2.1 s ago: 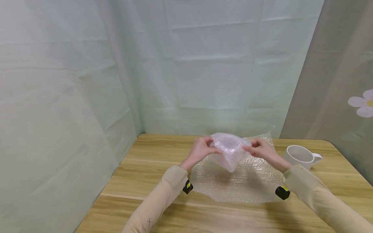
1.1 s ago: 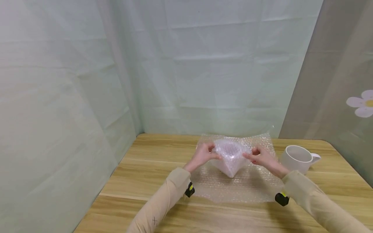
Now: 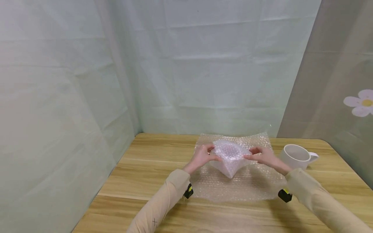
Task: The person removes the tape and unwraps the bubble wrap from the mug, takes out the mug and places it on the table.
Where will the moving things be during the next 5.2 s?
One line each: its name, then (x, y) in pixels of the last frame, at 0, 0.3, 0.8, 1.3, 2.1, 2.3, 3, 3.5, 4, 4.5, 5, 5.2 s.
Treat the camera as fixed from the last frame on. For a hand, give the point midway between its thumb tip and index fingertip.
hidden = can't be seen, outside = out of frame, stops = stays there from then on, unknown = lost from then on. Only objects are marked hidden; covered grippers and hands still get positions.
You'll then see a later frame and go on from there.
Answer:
left hand: (212, 158) (212, 157) (213, 156) (212, 155) (206, 152) (206, 155) (211, 160) (213, 161) (214, 161) (214, 162) stops
right hand: (242, 154) (240, 149) (232, 148) (230, 150) stops

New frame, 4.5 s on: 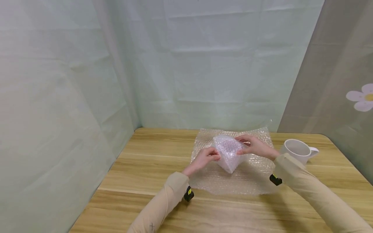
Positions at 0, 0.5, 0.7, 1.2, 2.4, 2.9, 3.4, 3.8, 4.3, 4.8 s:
left hand: (213, 157) (215, 160) (215, 160) (215, 159) (212, 152) (206, 145) (205, 143) (209, 144) (212, 146) unknown

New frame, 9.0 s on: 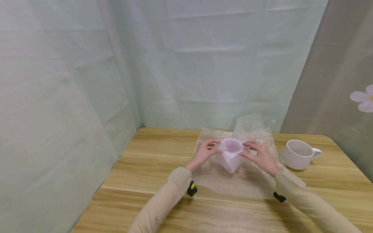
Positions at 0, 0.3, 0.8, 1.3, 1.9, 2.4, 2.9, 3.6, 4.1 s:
left hand: (215, 148) (216, 148) (211, 143) (209, 141) (209, 138) (199, 135) (204, 136) (197, 137) (196, 140)

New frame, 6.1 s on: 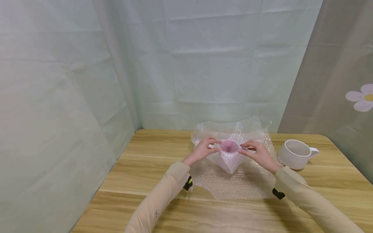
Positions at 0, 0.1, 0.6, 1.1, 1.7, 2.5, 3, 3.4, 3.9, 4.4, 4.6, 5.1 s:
clear bubble wrap sheet: (230, 148) (230, 148) (230, 149) (231, 149) (233, 150) (236, 151) stops
right hand: (234, 150) (234, 148) (231, 144) (233, 141) (241, 145) (255, 155) (260, 164) (261, 172) (261, 168) (258, 155) (256, 150) unknown

